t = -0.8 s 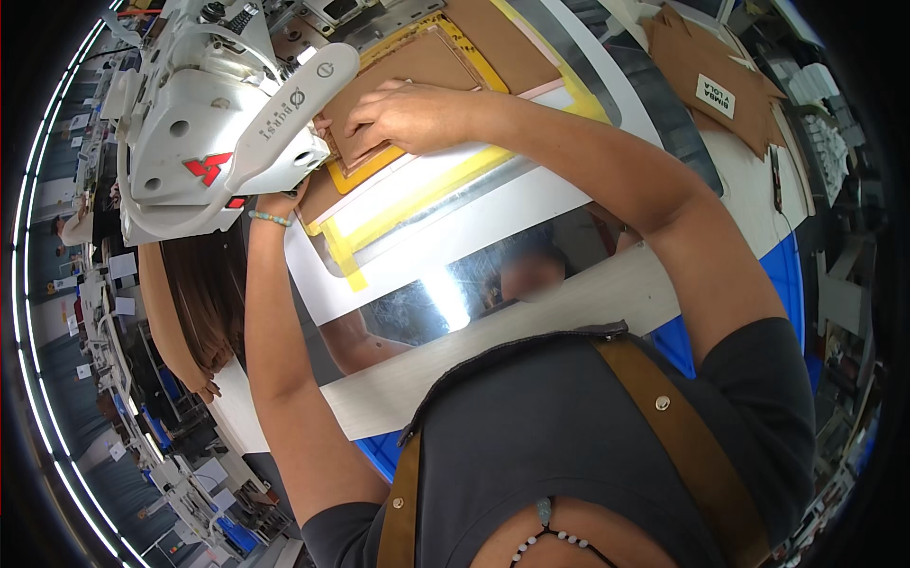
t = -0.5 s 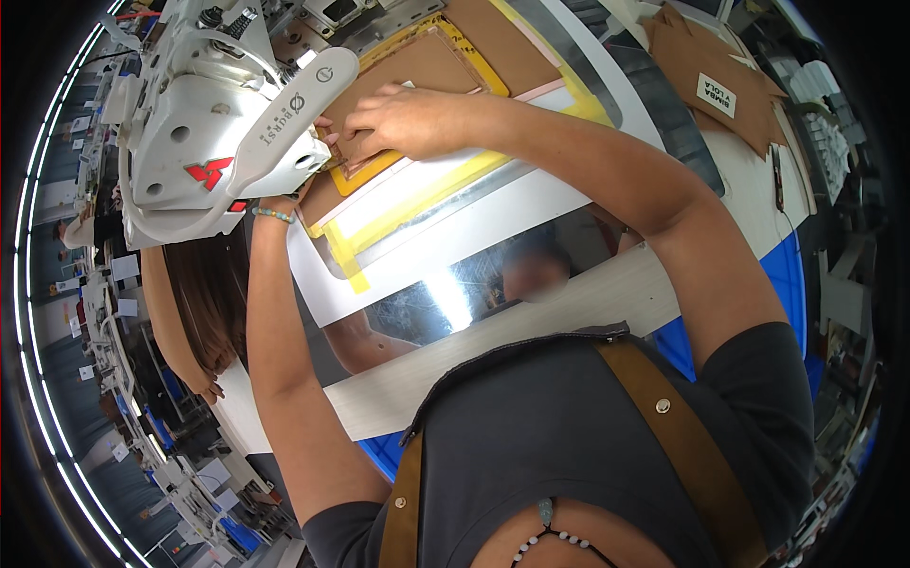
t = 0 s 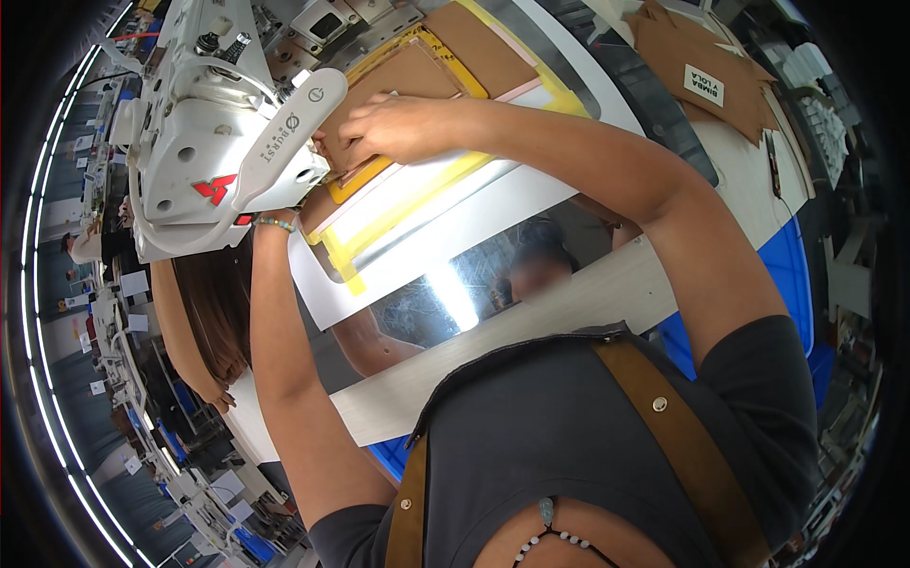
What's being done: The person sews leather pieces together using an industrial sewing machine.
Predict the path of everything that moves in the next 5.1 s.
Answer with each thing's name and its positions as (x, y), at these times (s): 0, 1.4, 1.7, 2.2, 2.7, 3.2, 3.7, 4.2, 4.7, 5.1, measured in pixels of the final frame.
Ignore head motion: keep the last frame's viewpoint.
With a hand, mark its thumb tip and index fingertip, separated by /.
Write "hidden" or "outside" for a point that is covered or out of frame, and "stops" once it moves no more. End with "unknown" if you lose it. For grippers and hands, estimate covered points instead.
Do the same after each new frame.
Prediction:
brown leather panel in yellow sewing template: (398, 97) (423, 165) (425, 168) (429, 163) (422, 168) (411, 174) (381, 195) (354, 218) (329, 242) (322, 243)
left hand: (316, 150)/(317, 141) (300, 245)/(306, 234) (349, 241)/(350, 227) (394, 212)/(377, 178) (400, 209)/(382, 171) (394, 213)/(373, 175) (405, 215)/(388, 180) (401, 212)/(384, 176) (377, 215)/(365, 185) (340, 262)/(342, 233)
right hand: (381, 156)/(354, 173) (385, 179)/(366, 188) (427, 149)/(406, 151) (495, 126)/(467, 114) (497, 123)/(476, 115) (487, 129)/(467, 120) (452, 147)/(425, 138) (423, 168)/(397, 159) (462, 169)/(432, 162) (424, 241)/(389, 244)

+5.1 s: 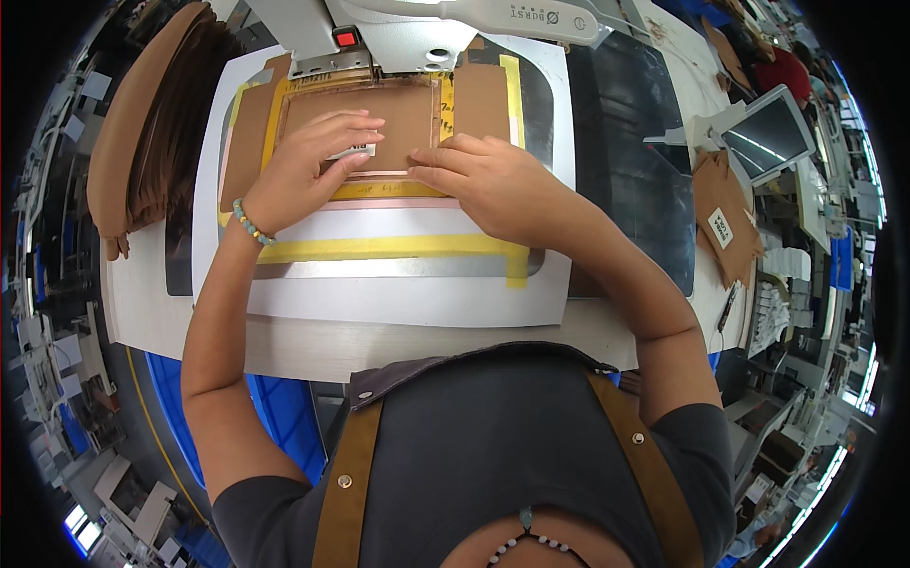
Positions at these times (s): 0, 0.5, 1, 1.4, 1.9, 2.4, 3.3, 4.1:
brown leather panel in yellow sewing template: (358, 131) (357, 129) (358, 119) (359, 95) (360, 73) (375, 75) (427, 66) (415, 49)
left hand: (357, 161)/(379, 136) (380, 192)/(409, 166) (380, 168)/(410, 151) (387, 137)/(413, 122) (392, 109)/(408, 90) (306, 101)/(316, 78) (306, 90)/(310, 65) (268, 73)/(247, 79)
right hand: (456, 194)/(423, 176) (450, 201)/(421, 181) (451, 191)/(422, 168) (486, 156)/(459, 134) (491, 153)/(459, 127) (496, 448)/(461, 472) (562, 177)/(551, 155) (787, 246)/(791, 233)

